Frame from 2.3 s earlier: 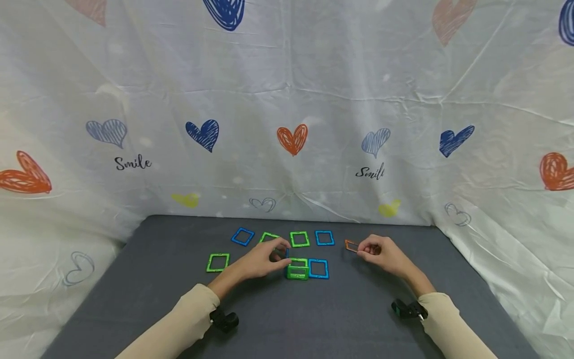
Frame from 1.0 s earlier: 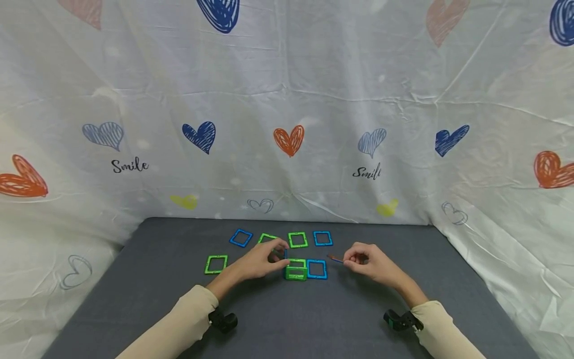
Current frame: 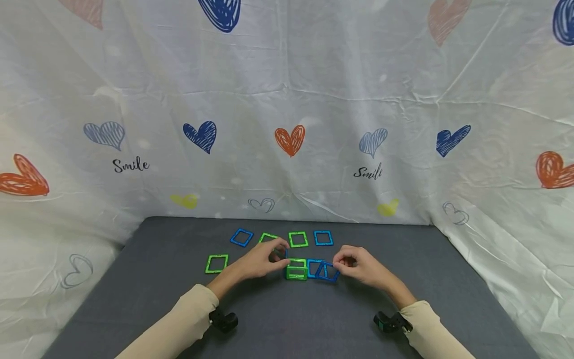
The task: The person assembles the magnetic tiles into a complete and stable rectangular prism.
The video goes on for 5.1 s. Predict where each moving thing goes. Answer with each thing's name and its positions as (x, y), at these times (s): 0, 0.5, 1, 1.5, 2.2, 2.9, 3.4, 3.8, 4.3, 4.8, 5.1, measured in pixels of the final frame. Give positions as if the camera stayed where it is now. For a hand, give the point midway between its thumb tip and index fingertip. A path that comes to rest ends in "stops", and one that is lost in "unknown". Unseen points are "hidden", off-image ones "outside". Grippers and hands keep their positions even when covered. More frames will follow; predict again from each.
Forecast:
blue and orange square magnetic tile: (329, 272) (325, 273) (325, 278) (322, 276) stops
left hand: (288, 256) (288, 255) (288, 256) (288, 256) (288, 256) (288, 256) (288, 256) (288, 256) (288, 256) (282, 256) (278, 265)
right hand: (333, 267) (331, 268) (327, 271) (324, 270) (322, 268) (321, 270) (320, 270) (320, 271) (323, 266) (327, 260) (322, 262)

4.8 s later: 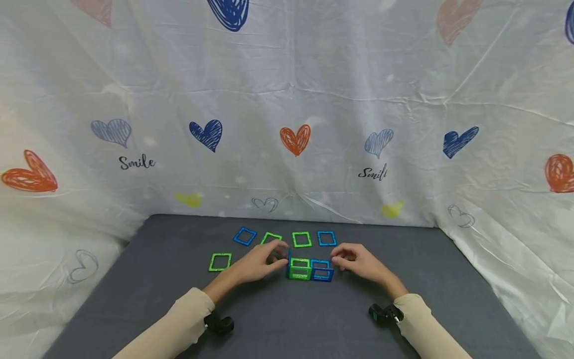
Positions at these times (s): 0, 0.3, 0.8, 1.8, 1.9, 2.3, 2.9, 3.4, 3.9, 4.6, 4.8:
blue and orange square magnetic tile: (322, 275) (322, 275) (322, 275) (317, 284) (315, 285) (309, 288) (300, 290) stops
left hand: (286, 255) (282, 265) (286, 264) (287, 261) (286, 260) (288, 257) (294, 253) (285, 264) (278, 279) (295, 288) (299, 289)
right hand: (330, 260) (326, 262) (323, 264) (329, 280) (329, 283) (329, 290) (324, 301) (324, 300) (334, 278) (316, 258) (313, 258)

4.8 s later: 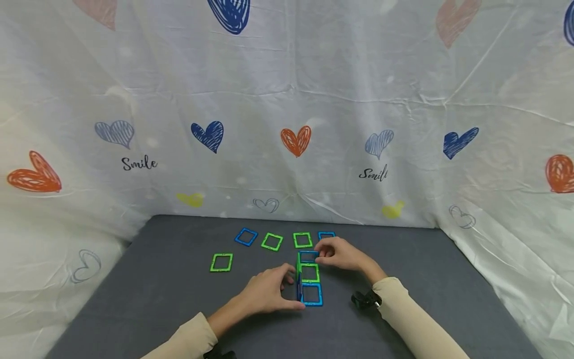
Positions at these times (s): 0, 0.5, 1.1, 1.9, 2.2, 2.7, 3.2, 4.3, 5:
blue and orange square magnetic tile: (300, 291) (300, 291) (295, 274) (296, 268) (299, 266) (301, 265) (306, 262) stops
green and blue magnetic tile assembly: (309, 277) (310, 277) (312, 277) (311, 280) (312, 279) (314, 278) (319, 275) stops
left hand: (300, 289) (300, 287) (287, 276) (287, 268) (290, 266) (292, 266) (296, 263) (269, 273) (229, 275)
right hand: (313, 258) (314, 261) (330, 274) (331, 291) (331, 293) (333, 292) (338, 287) stops

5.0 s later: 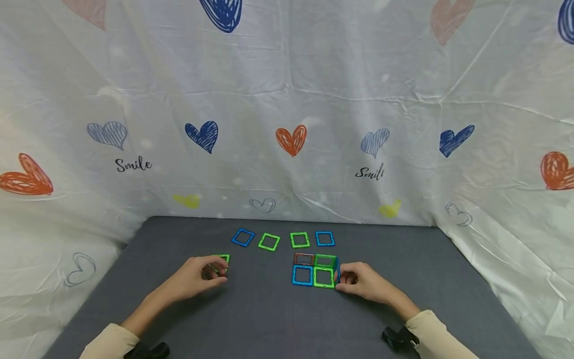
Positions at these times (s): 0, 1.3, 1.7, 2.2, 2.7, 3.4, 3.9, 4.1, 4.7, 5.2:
green and red square magnetic tile: (222, 259) (222, 259) (222, 259) (218, 263) (219, 265) (226, 268) (237, 267) (239, 268) (251, 269) (260, 272)
left hand: (225, 276) (216, 265) (217, 264) (216, 265) (217, 266) (226, 270) (237, 269) (239, 268) (250, 270) (258, 273)

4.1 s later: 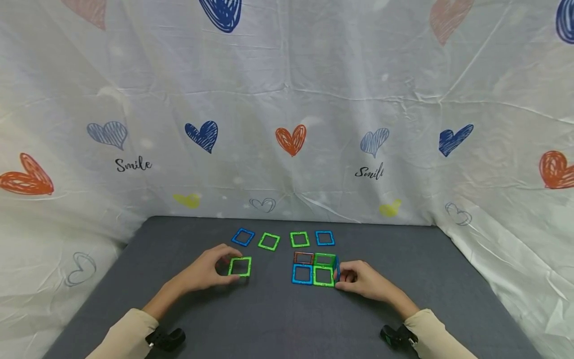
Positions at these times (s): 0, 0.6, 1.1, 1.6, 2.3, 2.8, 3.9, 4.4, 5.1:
green and red square magnetic tile: (239, 267) (251, 269) (260, 271) (272, 275) (292, 281) (301, 284) (312, 286) (316, 285) (321, 288)
left hand: (239, 268) (250, 270) (258, 272) (271, 276) (291, 282) (300, 285) (309, 287) (313, 289) (318, 294)

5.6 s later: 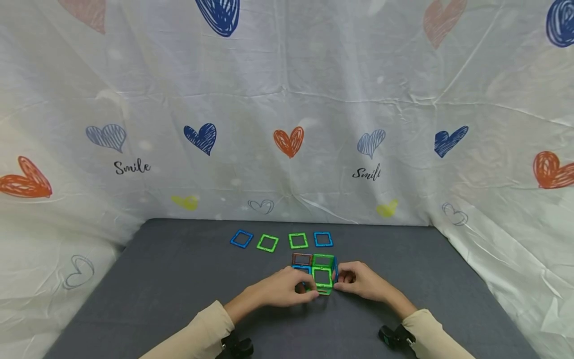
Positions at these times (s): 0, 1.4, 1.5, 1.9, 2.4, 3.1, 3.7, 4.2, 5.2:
left hand: (317, 297) (316, 295) (315, 294) (317, 292) (315, 290) (318, 285) (321, 281) stops

